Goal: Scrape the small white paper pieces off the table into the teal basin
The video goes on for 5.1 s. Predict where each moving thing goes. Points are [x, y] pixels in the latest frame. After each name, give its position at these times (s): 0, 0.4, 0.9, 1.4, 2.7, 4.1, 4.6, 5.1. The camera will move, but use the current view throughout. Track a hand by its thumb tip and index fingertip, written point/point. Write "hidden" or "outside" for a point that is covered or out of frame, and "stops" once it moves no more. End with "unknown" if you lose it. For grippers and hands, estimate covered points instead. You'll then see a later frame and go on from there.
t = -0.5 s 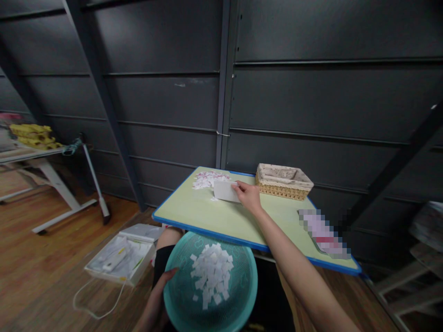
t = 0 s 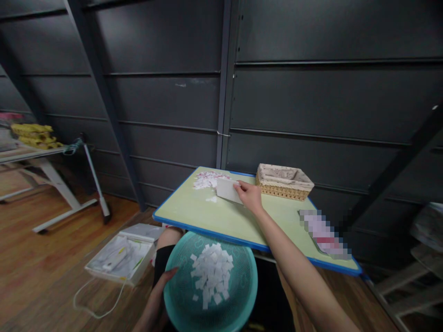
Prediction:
white rectangular scraper card: [228, 190] [224, 194] [220, 194] [230, 193] [228, 193] [223, 195] stops
left hand: [183, 270]/[186, 266] [183, 271]/[186, 270] [184, 269]/[184, 274] [184, 270]/[182, 274] [183, 271]/[183, 270] [183, 271]/[184, 273] stops
right hand: [236, 185]/[233, 185] [232, 187]/[231, 187] [229, 188]/[227, 188] [238, 185]/[236, 187] [234, 187]/[234, 194] [231, 189]/[230, 195] [231, 189]/[230, 194] [231, 189]/[229, 191]

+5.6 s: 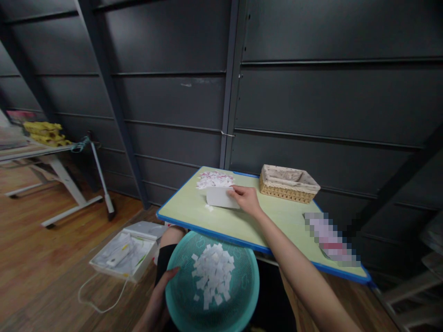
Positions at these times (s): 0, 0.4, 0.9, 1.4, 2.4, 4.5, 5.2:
white rectangular scraper card: [221, 197] [231, 201] [228, 202] [226, 202] [235, 192] [231, 192] [231, 199]
left hand: [185, 269]/[186, 273] [187, 269]/[186, 272] [186, 270]/[187, 272] [184, 269]/[186, 268] [183, 269]/[186, 264] stops
right hand: [229, 192]/[228, 196] [237, 191]/[236, 192] [235, 192]/[234, 192] [233, 193]/[233, 195] [244, 183]/[244, 183] [238, 186]/[236, 186] [238, 190]/[236, 190]

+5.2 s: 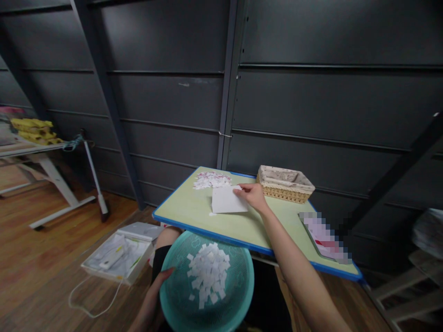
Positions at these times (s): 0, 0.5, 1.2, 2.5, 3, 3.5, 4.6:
white rectangular scraper card: [228, 199] [223, 212] [230, 193] [227, 197] [228, 197] [227, 201] [226, 205]
right hand: [235, 190]/[233, 190] [229, 199]/[228, 199] [238, 185]/[238, 184] [234, 190]/[232, 188] [234, 190]/[232, 189] [234, 190]/[232, 190] [232, 195]/[231, 198]

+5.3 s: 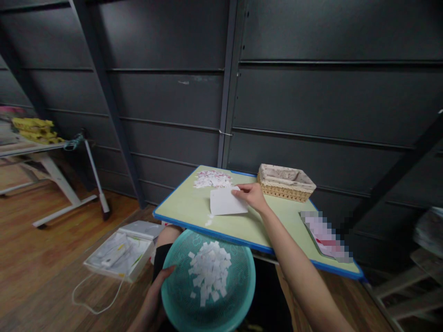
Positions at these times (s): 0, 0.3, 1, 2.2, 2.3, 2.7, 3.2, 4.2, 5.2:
white rectangular scraper card: [227, 201] [227, 201] [231, 195] [237, 182] [239, 181] [233, 187] [228, 188] [237, 193] [235, 202]
right hand: [233, 192]/[234, 197] [234, 191]/[233, 194] [238, 186]/[237, 186] [248, 177]/[246, 180] [249, 176]/[248, 178] [241, 181]/[239, 180] [235, 184]/[232, 183] [245, 183]/[245, 190] [242, 189]/[243, 195]

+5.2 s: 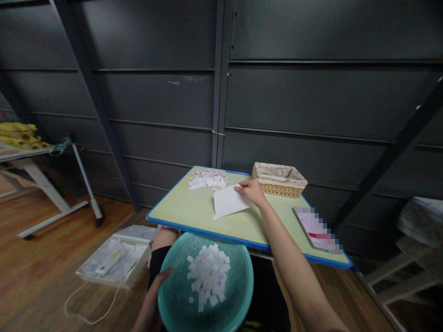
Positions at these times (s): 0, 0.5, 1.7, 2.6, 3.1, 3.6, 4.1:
white rectangular scraper card: [230, 201] [229, 200] [222, 196] [221, 189] [224, 187] [223, 187] [230, 185]
right hand: [236, 188]/[237, 194] [235, 189]/[235, 193] [230, 187]/[230, 190] [230, 187]/[230, 189] [233, 185]/[233, 187] [232, 184]/[232, 186] [239, 183]/[238, 183]

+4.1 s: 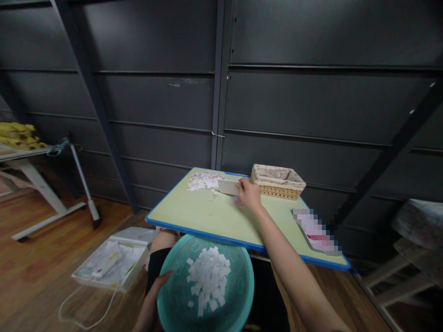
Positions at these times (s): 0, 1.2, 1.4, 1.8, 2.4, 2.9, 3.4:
white rectangular scraper card: [229, 187] [229, 188] [229, 189] [222, 189] [214, 210] [222, 227] [225, 232]
right hand: [238, 184]/[237, 185] [238, 184]/[237, 184] [239, 184]/[238, 184] [230, 185]/[229, 185] [227, 207]/[225, 211] [240, 227]/[235, 230] [243, 232]/[236, 234]

